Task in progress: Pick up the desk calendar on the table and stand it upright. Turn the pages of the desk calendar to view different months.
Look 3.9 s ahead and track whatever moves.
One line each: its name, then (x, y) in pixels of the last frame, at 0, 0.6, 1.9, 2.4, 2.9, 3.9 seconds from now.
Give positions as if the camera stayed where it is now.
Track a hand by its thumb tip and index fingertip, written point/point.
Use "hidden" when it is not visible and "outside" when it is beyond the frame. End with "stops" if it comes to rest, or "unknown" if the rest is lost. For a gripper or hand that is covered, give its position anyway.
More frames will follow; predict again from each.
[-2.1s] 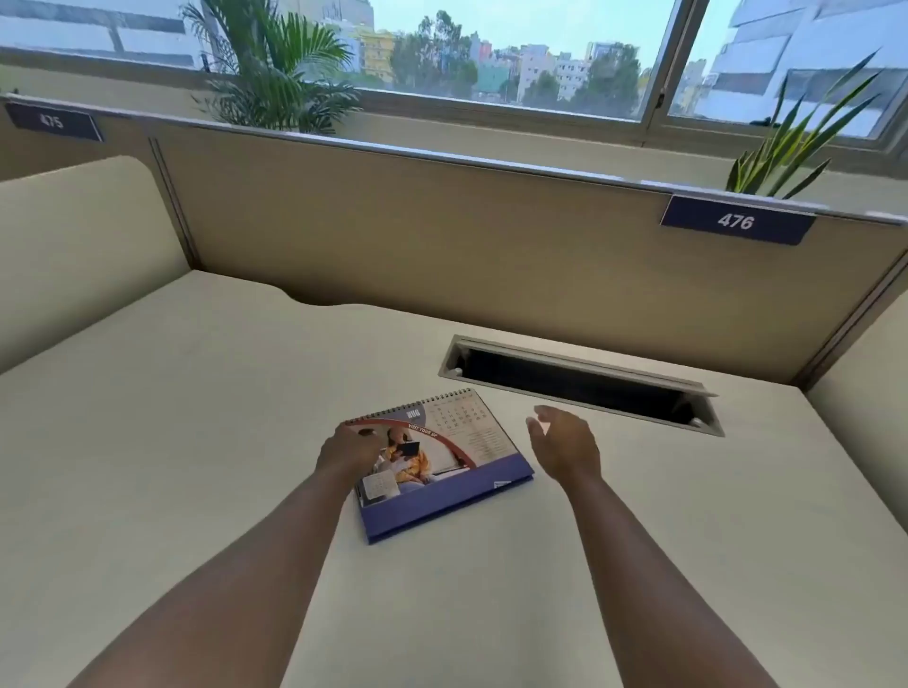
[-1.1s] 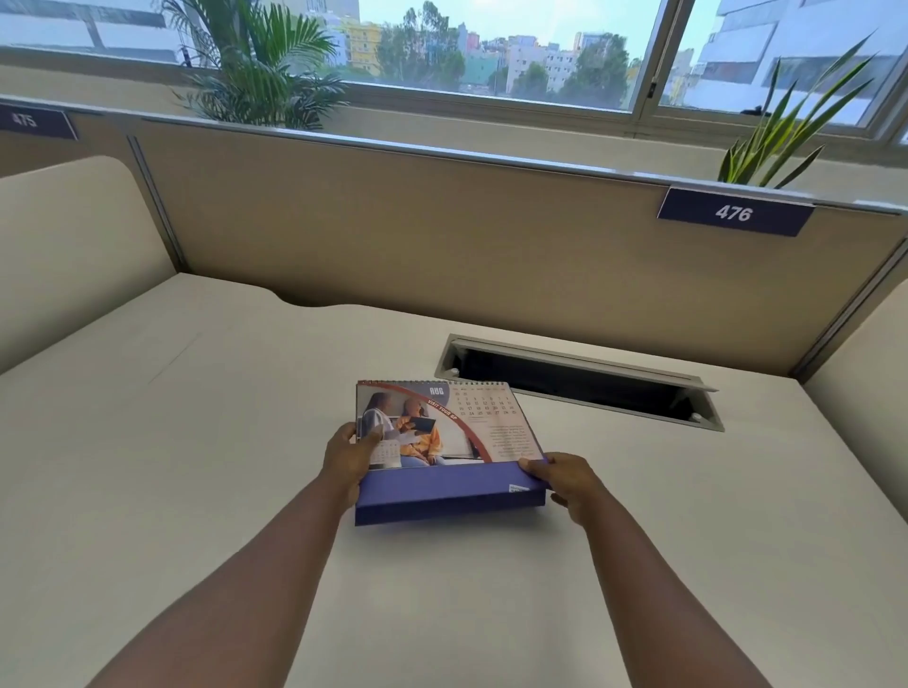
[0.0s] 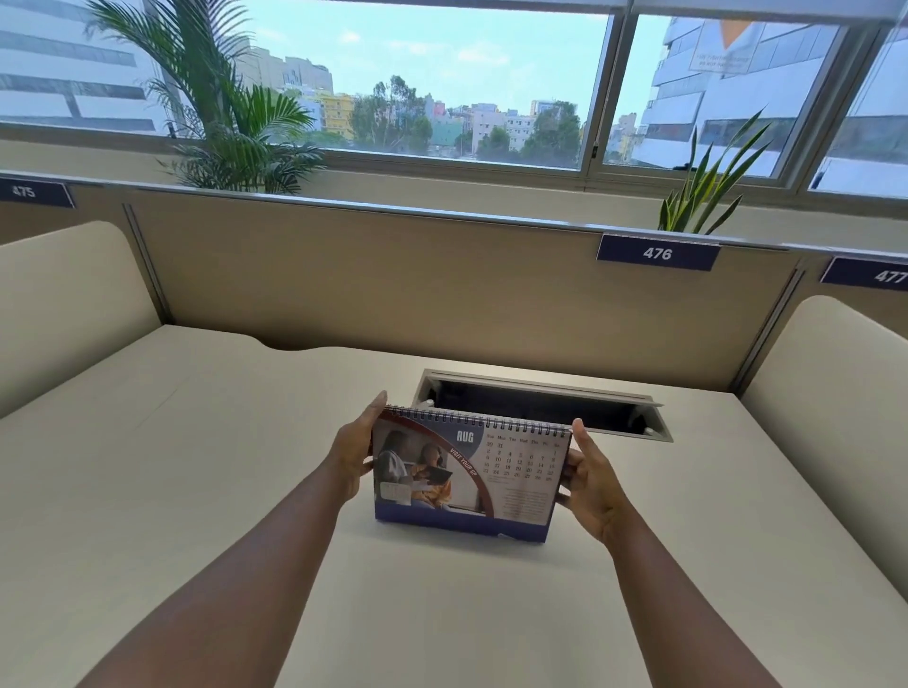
left hand: (385, 396)/(400, 421) (388, 390)/(396, 425) (461, 427)/(469, 410) (358, 390)/(367, 407) (360, 455)/(366, 471) (382, 412)/(414, 451)
right hand: (569, 424)/(532, 446) (529, 447)/(536, 442) (522, 455)/(559, 434) (521, 466)/(553, 457) (523, 477)/(539, 472) (547, 487)/(579, 493)

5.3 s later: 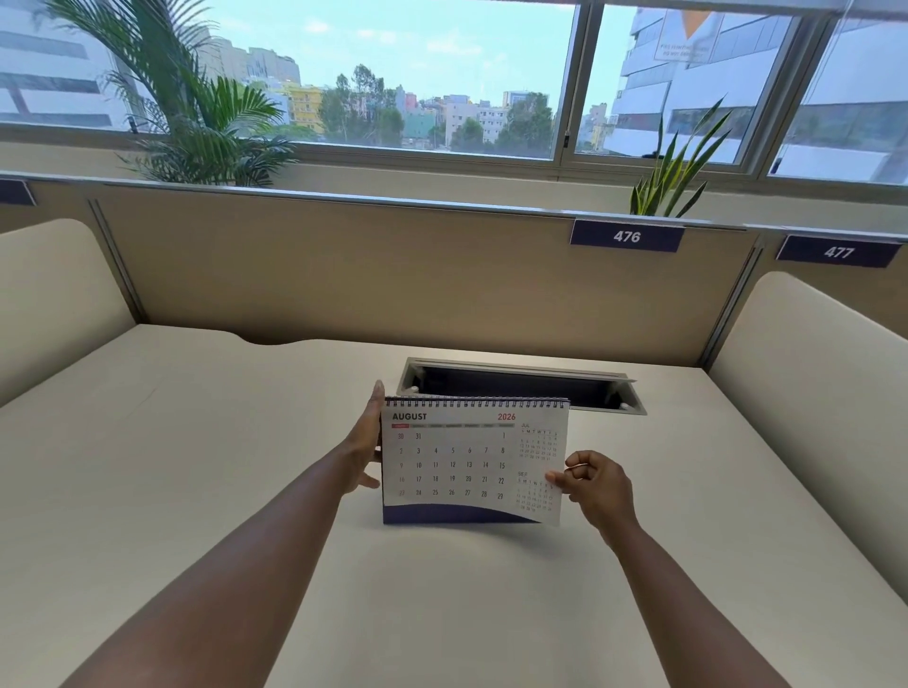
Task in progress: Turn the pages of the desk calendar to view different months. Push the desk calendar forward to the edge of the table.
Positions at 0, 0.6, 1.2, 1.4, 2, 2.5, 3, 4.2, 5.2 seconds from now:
right hand: (547, 474)/(570, 474) (554, 472)/(581, 479) (590, 370)/(544, 386) (597, 346)/(530, 362) (583, 406)/(574, 404) (557, 460)/(571, 453) (549, 470)/(565, 470) (577, 366)/(514, 372) (557, 432)/(554, 447)

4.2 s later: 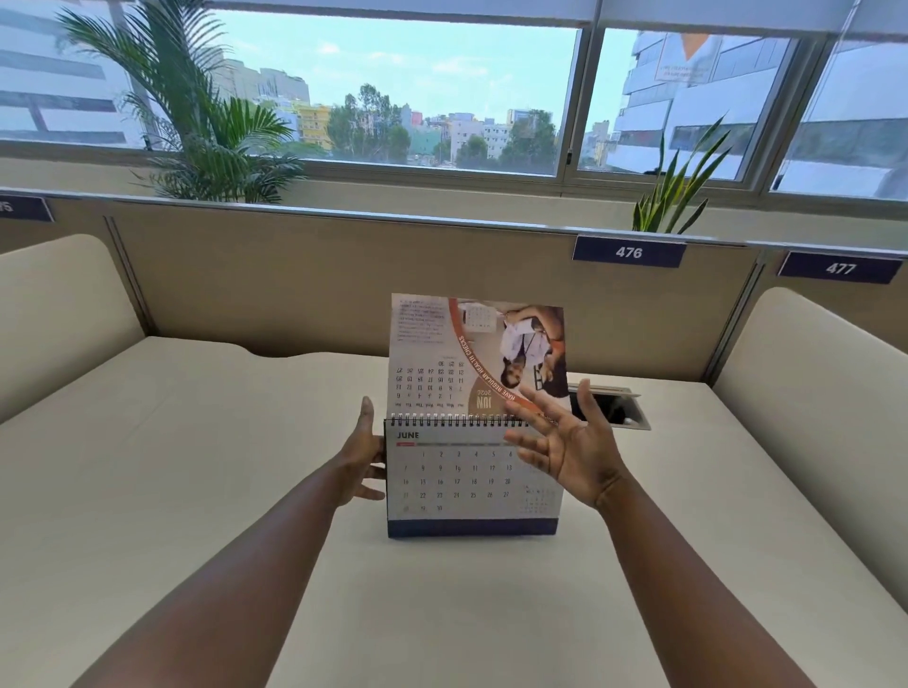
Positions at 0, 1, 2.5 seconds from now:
spiral desk calendar with blue base: (475, 475) (478, 475) (580, 461)
left hand: (368, 402)/(409, 451) (388, 405)/(416, 445) (499, 418)/(514, 441)
right hand: (579, 381)/(517, 386) (560, 446)/(557, 462) (628, 473)/(621, 475)

